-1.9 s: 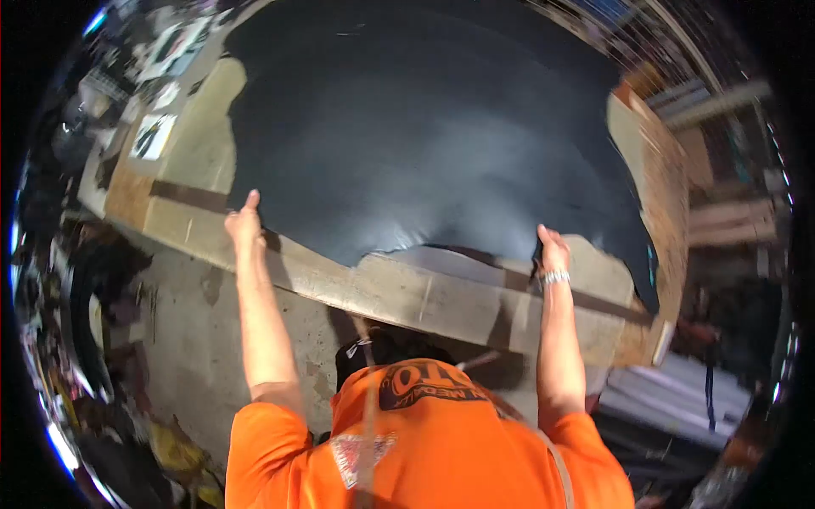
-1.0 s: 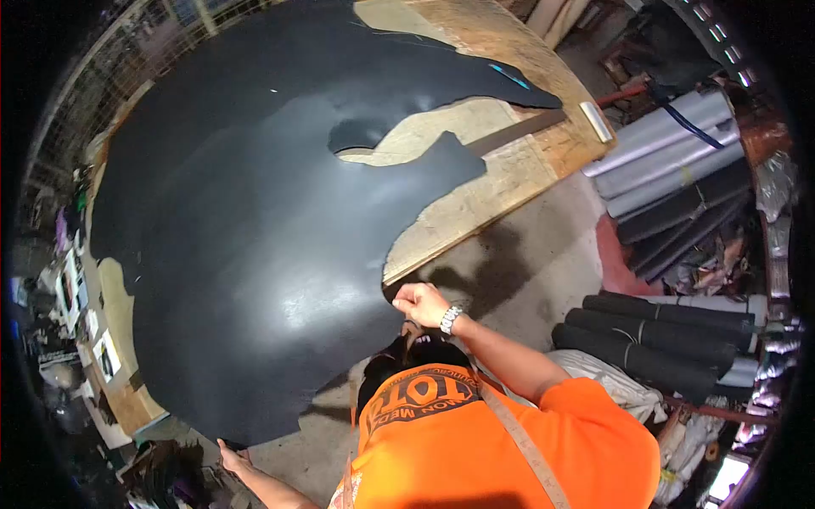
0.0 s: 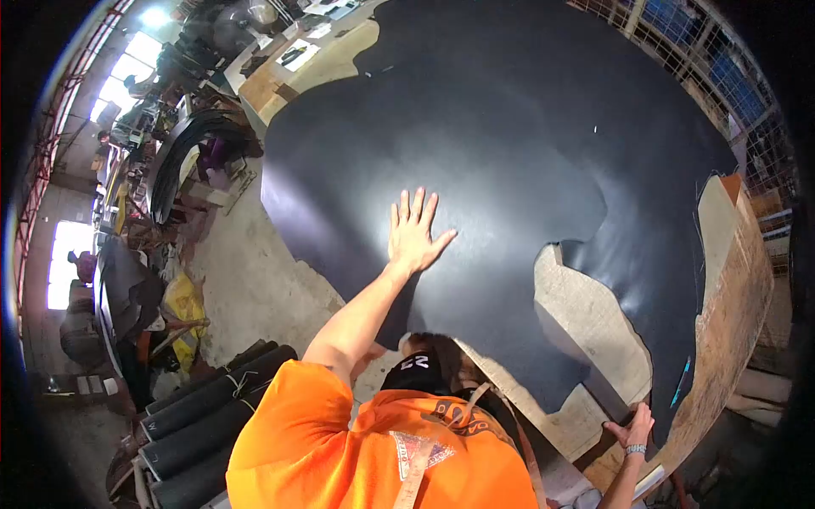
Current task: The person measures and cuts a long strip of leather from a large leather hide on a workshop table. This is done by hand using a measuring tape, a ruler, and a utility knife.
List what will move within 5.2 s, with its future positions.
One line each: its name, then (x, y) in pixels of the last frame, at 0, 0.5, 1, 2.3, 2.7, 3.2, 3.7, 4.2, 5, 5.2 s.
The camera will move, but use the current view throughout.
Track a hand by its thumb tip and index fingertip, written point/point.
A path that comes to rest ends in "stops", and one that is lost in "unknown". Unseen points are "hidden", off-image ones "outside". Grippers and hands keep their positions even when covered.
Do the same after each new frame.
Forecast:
large black leather hide: (433, 216) (424, 198) (415, 161) (459, 189) (441, 172) (438, 189) (452, 203) (437, 207) (446, 200) (433, 199)
long metal ruler: (592, 379) (638, 346) (767, 236) (512, 245) (474, 230) (470, 261) (464, 230) stops
tan measuring tape: (414, 477) (414, 477) (414, 477) (414, 477) (414, 477) (414, 477) (414, 477) (414, 477) (414, 477) (315, 468)
left hand: (453, 232)/(432, 194) (423, 204)/(397, 163) (413, 222)/(392, 174) (448, 332)/(448, 289) (359, 280)/(371, 279) (337, 295)/(342, 284) (336, 298)/(342, 288) (338, 300)/(346, 293) (358, 342)/(351, 343) (300, 470)/(344, 462)
right hand: (608, 430)/(637, 406) (712, 450)/(730, 423) unknown

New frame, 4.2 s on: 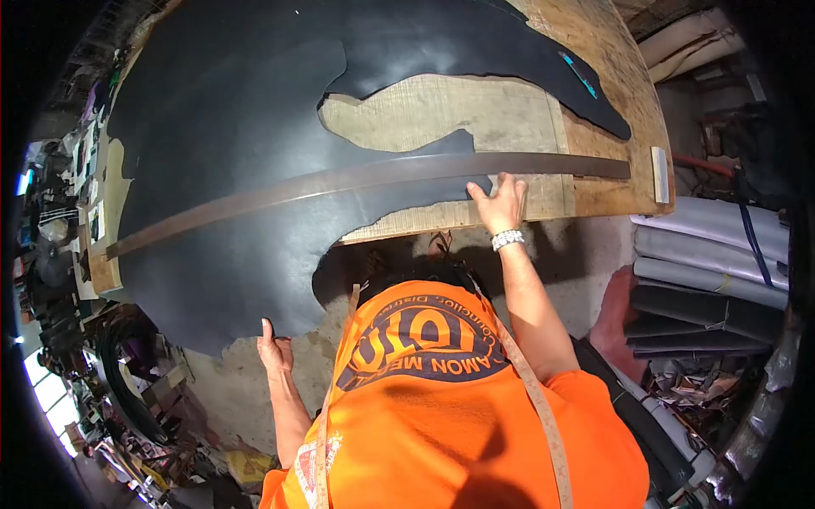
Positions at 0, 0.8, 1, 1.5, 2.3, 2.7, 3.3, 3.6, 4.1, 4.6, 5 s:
large black leather hide: (229, 178) (237, 169) (270, 192) stops
tan measuring tape: (541, 414) (541, 414) (376, 461) (525, 386) (262, 218) (237, 211) (195, 225) (181, 217) (155, 221) (154, 218) (245, 189)
left hand: (263, 319)/(267, 309) (304, 327)/(306, 334) (312, 462)/(348, 417) (138, 351)/(142, 327) (192, 259)/(194, 257) (129, 260)/(131, 261) (157, 247)/(160, 220) (130, 254)/(134, 253) (127, 241)/(118, 242) stops
right hand: (471, 186)/(498, 181) (489, 182)/(495, 189) (512, 184)/(513, 187) (684, 13)/outside (287, 198)/(303, 199) (233, 202)/(241, 206) (170, 239)/(171, 235) (209, 193)/(216, 195) (192, 202)/(199, 205) (196, 203)/(201, 200) (342, 167)/(351, 169)

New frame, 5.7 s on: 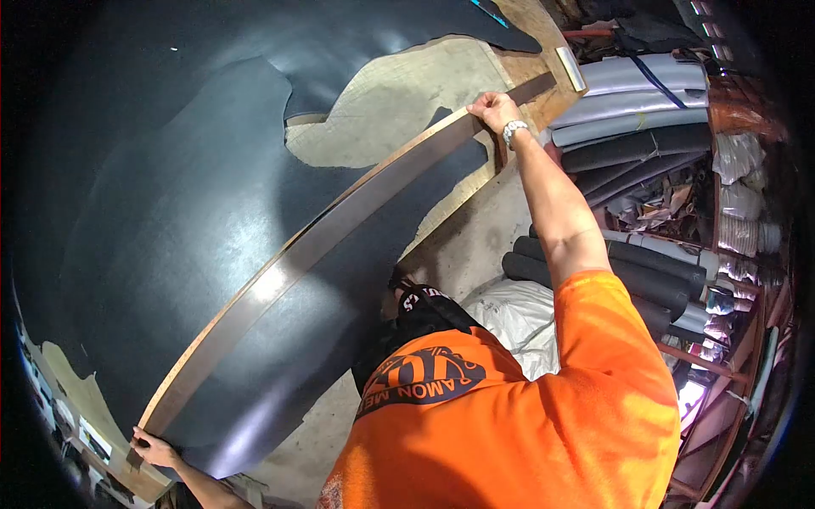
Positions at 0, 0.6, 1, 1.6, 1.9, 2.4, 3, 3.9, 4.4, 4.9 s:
large black leather hide: (223, 248) (223, 248) (223, 248) (202, 326) (242, 286) (239, 271) (249, 257) (272, 261) (269, 258) (270, 266)
long metal ruler: (293, 261) (293, 261) (293, 261) (293, 261) (293, 261) (293, 261) (293, 261) (292, 213) (289, 211) (287, 206)
tan measuring tape: (287, 246) hidden outside (431, 398) (487, 278) (608, 285) stops
right hand: (467, 108)/(475, 110) (593, 69)/(588, 57) (577, 152)/(575, 139) (411, 278)/(420, 274) (430, 293)/(437, 287) (490, 169)/(490, 170) (470, 151)/(477, 149) (471, 145)/(478, 146) stops

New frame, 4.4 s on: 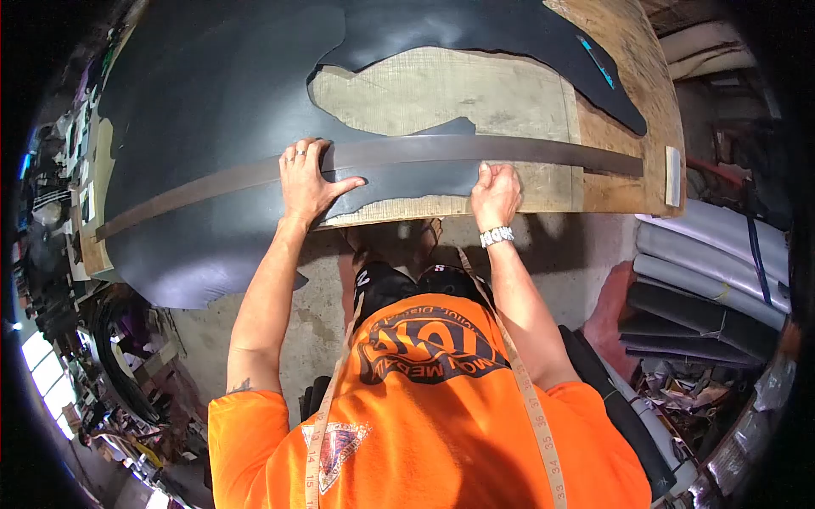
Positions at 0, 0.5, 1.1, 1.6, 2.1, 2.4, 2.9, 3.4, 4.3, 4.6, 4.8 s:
large black leather hide: (229, 146) (230, 145) (272, 160) stops
long metal ruler: (337, 155) (339, 150) (313, 156) (313, 182) stops
tan measuring tape: (537, 420) (537, 420) (142, 486) (499, 270) (278, 205) (194, 196) (174, 189) (230, 193) (288, 165) (283, 166) (278, 163)
left hand: (360, 181)/(328, 143) (360, 182)/(326, 145) outside (141, 376)/(162, 350) (153, 250)/(156, 249) (112, 231)/(109, 232) (112, 220)/(106, 223) (118, 221)/(114, 218) (115, 212)/(109, 219) stops
right hand: (483, 167)/(492, 173) (484, 166)/(494, 171) (554, 133)/(546, 137) (601, 53)/(454, 56) (304, 195)/(316, 198) (198, 190)/(207, 192) (170, 190)/(176, 192) (249, 166)/(256, 162) (495, 130)/(500, 137) (498, 131)/(504, 138) (496, 125)/(503, 132)

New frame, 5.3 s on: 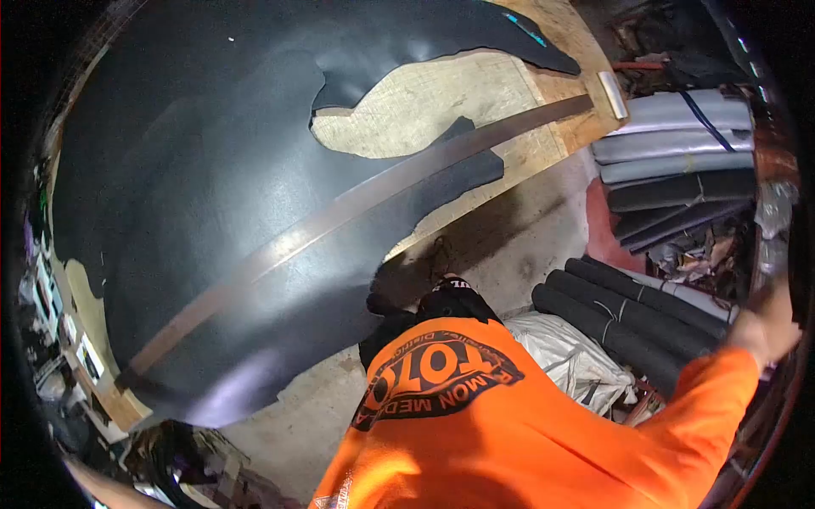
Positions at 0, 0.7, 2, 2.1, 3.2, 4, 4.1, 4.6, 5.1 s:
long metal ruler: (312, 227) (312, 227) (312, 227) (312, 227) (312, 227) (224, 243) stops
tan measuring tape: (427, 248) (568, 276) (325, 407) stops
teal utility knife: (525, 29) (525, 29) (581, 47) (580, 43) (562, 11) (103, 352) (105, 354) (105, 357) (102, 364)
right hand: (739, 96)/(741, 85) (610, 200)/(602, 191) (592, 43)/(587, 44) (592, 38)/(585, 39) (544, 3)/(533, 11) (106, 380)/(116, 367) (108, 380)/(115, 369) (112, 379)/(114, 366) (115, 376)/(115, 370)

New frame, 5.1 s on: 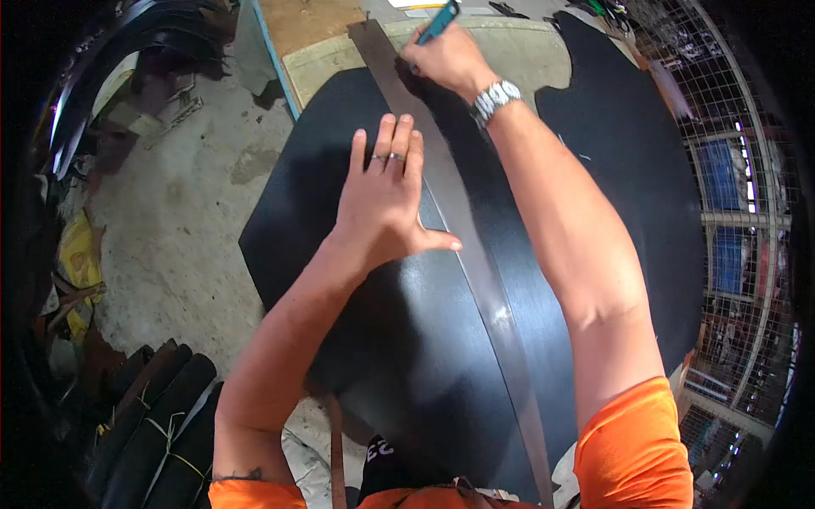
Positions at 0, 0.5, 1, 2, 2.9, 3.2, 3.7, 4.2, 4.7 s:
long metal ruler: (486, 280) (493, 302) (497, 310) (518, 402) (526, 437) (531, 445) (532, 452) (529, 443) (509, 362)
teal utility knife: (436, 25) (443, 53) (549, 300) (566, 452) (566, 477) (567, 482) (565, 504) (579, 500) (607, 495)
left hand: (451, 243)/(416, 135) (452, 241)/(412, 131) (451, 243)/(412, 131) (511, 413)/(499, 361) (533, 483)/(532, 468) (536, 490)/(536, 479) (540, 496)/(538, 486) (540, 502)/(540, 490) (542, 471)/(540, 446)
right hand: (406, 47)/(412, 52) (424, 76)/(430, 83) (512, 282)/(516, 287) (551, 447)/(554, 445) (555, 479)/(556, 474) (556, 488)/(556, 482) (558, 505)/(558, 502) (573, 499)/(572, 496) (601, 486)/(594, 486)

